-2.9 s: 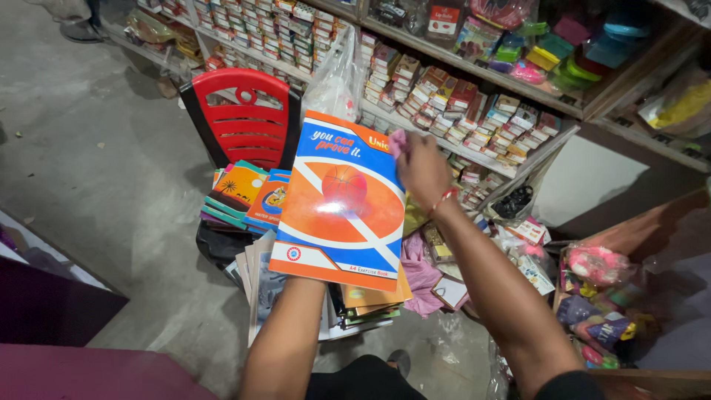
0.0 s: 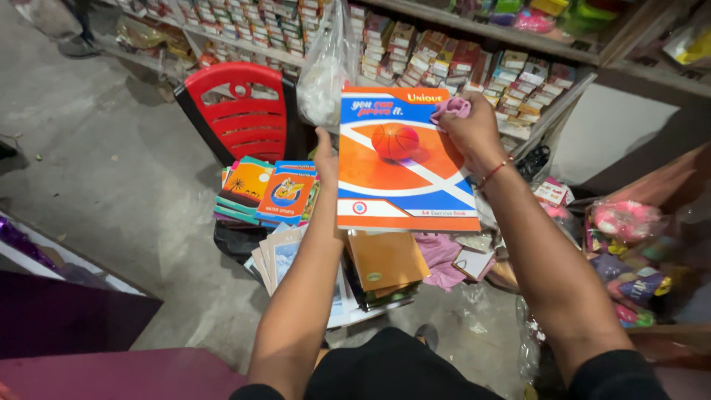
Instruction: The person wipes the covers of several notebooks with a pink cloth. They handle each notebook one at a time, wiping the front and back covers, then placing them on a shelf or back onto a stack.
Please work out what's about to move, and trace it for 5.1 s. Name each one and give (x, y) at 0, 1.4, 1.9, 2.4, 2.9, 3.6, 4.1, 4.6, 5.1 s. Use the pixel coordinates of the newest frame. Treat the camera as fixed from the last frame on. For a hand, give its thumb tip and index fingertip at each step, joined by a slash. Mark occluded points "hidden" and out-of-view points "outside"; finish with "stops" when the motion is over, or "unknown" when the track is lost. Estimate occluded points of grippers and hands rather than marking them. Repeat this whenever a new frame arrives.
orange and blue basketball-cover notebooks: (403, 159) (417, 179) (420, 190) (398, 170) (384, 160) (378, 175) (410, 205) (401, 165) (401, 176)
pink wiping cloth: (450, 109) (389, 111) (396, 95) (404, 136) (412, 172) (423, 175) (391, 113) (415, 209) (463, 144)
left hand: (321, 124)/(358, 117) (377, 164)/(399, 157) (383, 180)/(406, 171) (361, 159)/(385, 146) (352, 152)/(364, 139) (354, 168)/(366, 152) (371, 175)/(400, 173) (329, 145)/(362, 138) (354, 162)/(374, 147)
right hand: (441, 118)/(448, 104) (398, 128)/(386, 102) (403, 108)/(393, 80) (416, 147)/(406, 131) (419, 190)/(414, 160) (431, 185)/(430, 180) (396, 119)/(392, 88) (382, 266)/(351, 231) (459, 147)/(453, 145)

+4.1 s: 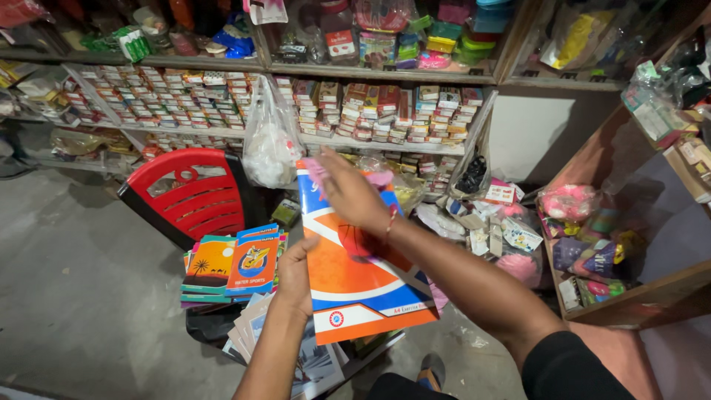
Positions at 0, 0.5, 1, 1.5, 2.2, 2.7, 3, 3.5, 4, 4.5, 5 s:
orange and blue basketball-cover notebooks: (359, 253) (341, 218) (345, 228) (368, 226) (372, 269) (357, 247) (360, 243) (361, 240) (384, 224) (392, 254) (370, 247)
pink wiping cloth: (320, 174) (360, 258) (392, 185) (390, 177) (379, 135) (394, 147) (403, 154) (421, 168) (408, 160) (371, 169) (337, 217)
left hand: (315, 236)/(343, 225) (268, 218)/(300, 202) (297, 227)/(314, 207) (334, 213)/(312, 201) (359, 225)/(360, 214) (336, 215)/(284, 213) (339, 209)/(295, 208) (344, 202)/(303, 202) (410, 246)/(363, 185) (371, 237)/(376, 230) (333, 221)/(350, 213)
right hand: (326, 179)/(314, 153) (343, 321)/(304, 296) (389, 189)/(385, 187) (381, 186)/(377, 179) (381, 139)/(374, 150) (388, 162)/(370, 172) (384, 167)/(363, 172) (397, 170)/(382, 166) (374, 171)/(365, 164) (374, 176)/(371, 168) (345, 226)/(330, 201)

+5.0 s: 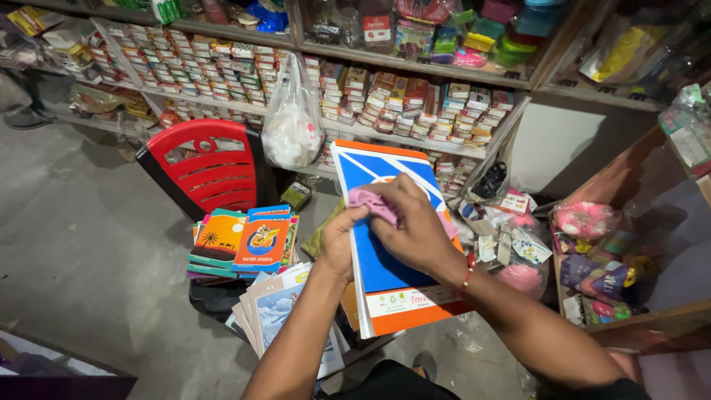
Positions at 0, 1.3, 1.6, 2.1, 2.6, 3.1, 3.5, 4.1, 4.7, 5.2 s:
orange and blue basketball-cover notebooks: (397, 239) (384, 242) (361, 222) (361, 212) (328, 212) (361, 226) (339, 215) (347, 222) (368, 243) (359, 236)
pink wiping cloth: (372, 204) (330, 143) (309, 251) (316, 227) (386, 195) (323, 167) (359, 174) (365, 152) (324, 147) (396, 157)
left hand: (362, 208)/(380, 202) (314, 195)/(353, 186) (278, 201)/(311, 181) (280, 188)/(323, 184) (261, 199)/(298, 178) (291, 196)/(329, 181) (278, 191)/(316, 175) (278, 194)/(316, 179) (304, 209)/(342, 203) (284, 207)/(321, 197)
right hand: (380, 214)/(367, 188) (343, 159)/(337, 128) (334, 273)/(305, 232) (339, 251)/(318, 209) (399, 210)/(391, 182) (340, 183)/(325, 154) (368, 191)/(363, 171) (372, 166)/(368, 157) (342, 160)/(326, 138) (401, 164)/(395, 156)

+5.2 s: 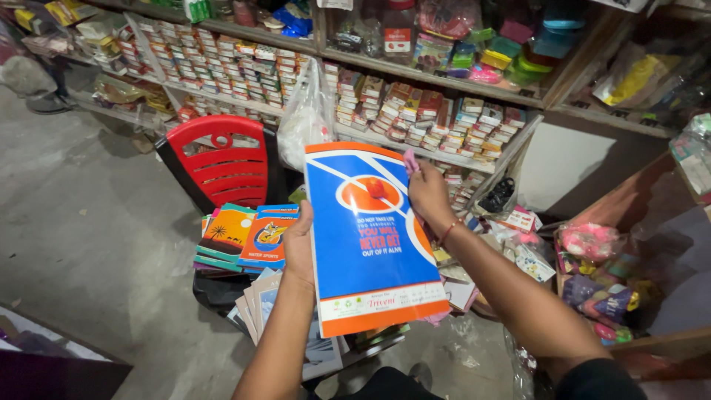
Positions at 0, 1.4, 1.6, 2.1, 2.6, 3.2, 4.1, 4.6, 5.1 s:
orange and blue basketball-cover notebooks: (372, 233) (368, 203) (364, 211) (400, 246) (408, 245) (408, 234) (365, 252) (363, 246) (363, 254)
pink wiping cloth: (411, 162) (351, 268) (405, 208) (388, 166) (384, 178) (466, 160) (408, 168) (371, 183) (428, 225)
left hand: (303, 200)/(338, 194) (304, 192)/(331, 181) (308, 198)/(336, 189) (343, 209)/(374, 208) (353, 205)/(387, 206) (347, 202)/(371, 204) (375, 204)/(394, 218) (359, 204)/(382, 214) (368, 223)/(394, 233)
right hand: (416, 169)/(410, 162) (370, 291)/(345, 258) (421, 227)/(408, 199) (403, 182)/(392, 153) (401, 202)/(388, 167) (450, 167)/(455, 158) (408, 135)/(396, 151) (385, 205)/(371, 164) (419, 174)/(418, 178)

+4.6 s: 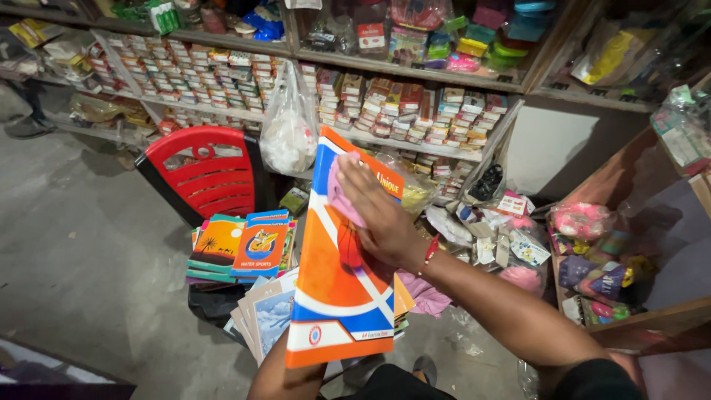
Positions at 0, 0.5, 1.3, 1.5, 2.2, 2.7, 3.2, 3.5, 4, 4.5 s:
orange and blue basketball-cover notebooks: (348, 250) (349, 259) (374, 250) (367, 247) (344, 220) (365, 226) (355, 222) (341, 224) (334, 221) (326, 212)
pink wiping cloth: (344, 189) (410, 224) (370, 190) (353, 202) (334, 203) (374, 189) (330, 198) (324, 189) (305, 183) (305, 214)
left hand: (340, 208)/(365, 216) (351, 226)/(378, 234) (337, 210)/(366, 207) (320, 210)/(349, 204) (300, 196)/(332, 187) (335, 169)/(361, 168) (306, 190)/(328, 179) (289, 199)/(312, 182) (278, 199)/(300, 183) (269, 198)/(297, 180)
right hand: (362, 210)/(342, 170) (397, 173)/(397, 177) (373, 207)/(369, 171) (368, 225)/(355, 186) (341, 223)/(329, 189) (369, 193)/(370, 172) (336, 215)/(322, 183) (323, 201)/(316, 177) (308, 195)/(297, 171) (319, 233)/(303, 199)

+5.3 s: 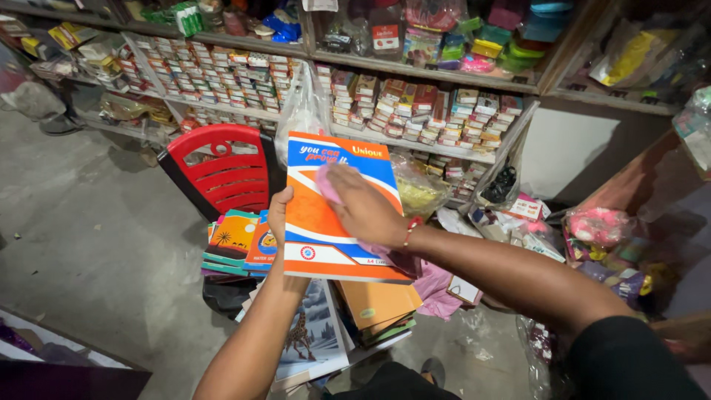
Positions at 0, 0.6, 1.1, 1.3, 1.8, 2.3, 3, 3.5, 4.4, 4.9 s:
orange and blue basketball-cover notebooks: (344, 206) (364, 218) (371, 217) (375, 219) (377, 223) (377, 224) (372, 231) (382, 227) (387, 214) (380, 203)
pink wiping cloth: (329, 183) (349, 171) (350, 171) (356, 166) (358, 168) (351, 174) (352, 172) (327, 186) (342, 192) (334, 286)
left hand: (290, 190)/(316, 171) (309, 193)/(336, 177) (316, 189)/(341, 171) (322, 193)/(347, 177) (324, 201)/(350, 183) (320, 205)/(342, 185) (314, 211)/(339, 191) (323, 208)/(343, 190) (320, 180)/(347, 171) (311, 182)/(343, 171)
right hand: (338, 202)/(329, 170) (343, 177)/(349, 176) (347, 177)/(353, 177) (351, 173)/(360, 172) (353, 174)/(363, 172) (348, 181)/(352, 176) (346, 181)/(354, 175) (335, 198)/(320, 172) (352, 209)/(333, 178) (363, 294)/(334, 294)

